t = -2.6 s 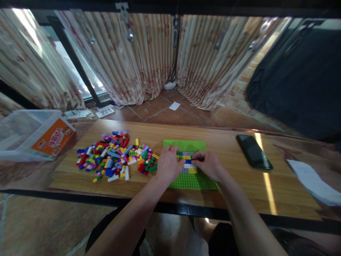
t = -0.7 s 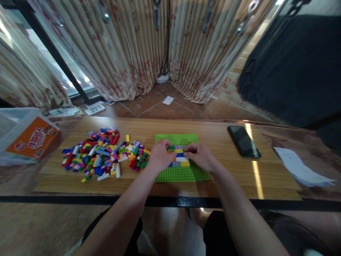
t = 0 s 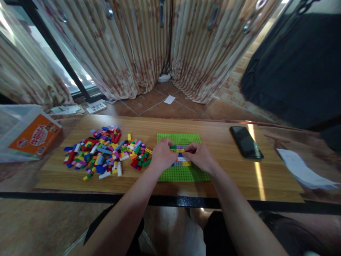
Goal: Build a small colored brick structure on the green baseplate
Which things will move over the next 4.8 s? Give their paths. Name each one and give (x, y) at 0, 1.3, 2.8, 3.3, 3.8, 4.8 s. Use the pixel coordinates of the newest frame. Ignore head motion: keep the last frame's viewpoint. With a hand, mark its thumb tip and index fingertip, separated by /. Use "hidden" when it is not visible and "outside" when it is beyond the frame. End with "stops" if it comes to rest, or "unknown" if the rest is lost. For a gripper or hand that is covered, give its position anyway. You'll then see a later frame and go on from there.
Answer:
left hand: (174, 154)/(172, 147) (176, 152)/(178, 145) (188, 163)/(187, 152) (183, 161)/(182, 145) (165, 143)/(165, 130) (163, 142)/(165, 135)
right hand: (183, 154)/(185, 154) (193, 142)/(192, 146) (188, 151)/(186, 151) (192, 146)/(190, 149) (192, 143)/(191, 142) (173, 166)/(171, 151)

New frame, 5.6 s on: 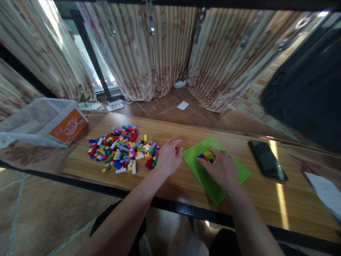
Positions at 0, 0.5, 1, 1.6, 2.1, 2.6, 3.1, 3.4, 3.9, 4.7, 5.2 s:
green baseplate: (216, 168) (202, 167) (197, 170) (195, 173) stops
dark blue brick: (199, 163) (201, 163) (194, 165) (195, 172) stops
left hand: (180, 149)/(183, 142) (184, 153)/(188, 147) (185, 158)/(188, 151) (189, 162)/(190, 159) (189, 162)/(191, 160) (189, 161)/(191, 160) (189, 162)/(190, 160) (189, 162)/(190, 161) (168, 139)/(169, 134) (134, 132)/(134, 127) (173, 138)/(177, 139)
right hand: (199, 157)/(209, 150) (204, 156)/(209, 154) (207, 153)/(205, 151) (194, 158)/(192, 157) (194, 158)/(192, 157) (194, 158)/(192, 157) (194, 158)/(192, 157) (194, 158)/(192, 157) (194, 159)/(192, 158) (193, 158)/(191, 157) (192, 154)/(189, 153)

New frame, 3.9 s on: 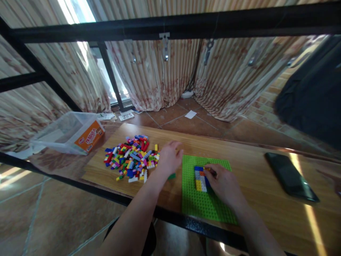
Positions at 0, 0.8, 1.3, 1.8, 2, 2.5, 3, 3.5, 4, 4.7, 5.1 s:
bunch of blue, red and orange bricks: hidden hidden (186, 154) (197, 164) (200, 165) (200, 165) (203, 170) (203, 171) (203, 163) (204, 164) (201, 166)
left hand: (179, 150)/(181, 144) (147, 142)/(147, 137) (185, 149)/(189, 150) (196, 150)/(199, 168) (203, 156)/(201, 167) (202, 158)/(200, 167) (205, 161)/(203, 169) (204, 162)/(202, 170) (203, 163)/(204, 163) (204, 164)/(205, 159) (206, 167)/(203, 160)
right hand: (207, 170)/(204, 169) (205, 169)/(203, 168) (204, 165)/(201, 164) (199, 165)/(199, 155) (201, 164)/(201, 156) (203, 166)/(203, 158) (206, 160)/(205, 167) (205, 161)/(206, 169) (208, 158)/(204, 163) (211, 158)/(207, 160) (202, 161)/(201, 167)

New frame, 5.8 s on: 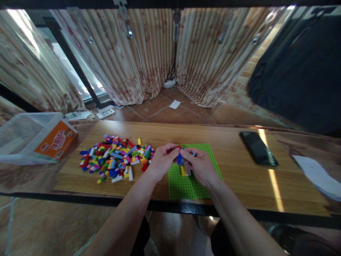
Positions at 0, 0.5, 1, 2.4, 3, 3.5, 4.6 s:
bunch of blue, red and orange bricks: (180, 156) (146, 152) hidden hidden hidden hidden hidden
left hand: (184, 149)/(182, 152) (151, 148)/(151, 152) (143, 157)/(141, 161) (87, 163)/(91, 156) (87, 173)/(88, 156) (87, 176)/(84, 168) (87, 176)/(81, 180)
right hand: (180, 150)/(182, 156) (165, 154)/(167, 160) (157, 154)/(155, 150) (153, 160)/(155, 155) stops

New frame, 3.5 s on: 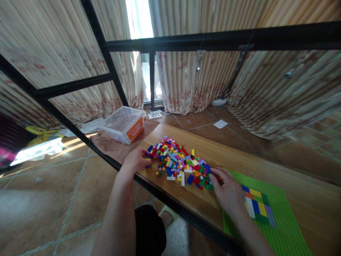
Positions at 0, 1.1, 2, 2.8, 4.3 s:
small pink and yellow bricks: hidden (150, 159) (229, 167) (230, 173) (230, 168)
left hand: (150, 162)/(148, 155) (152, 162)/(148, 164) (235, 170)/(229, 172) (236, 173)/(229, 176) (236, 171)/(228, 173)
right hand: (212, 175)/(209, 170) (213, 174)/(210, 170) (233, 167)/(228, 170) (236, 168)/(231, 174) (232, 168)/(227, 170)

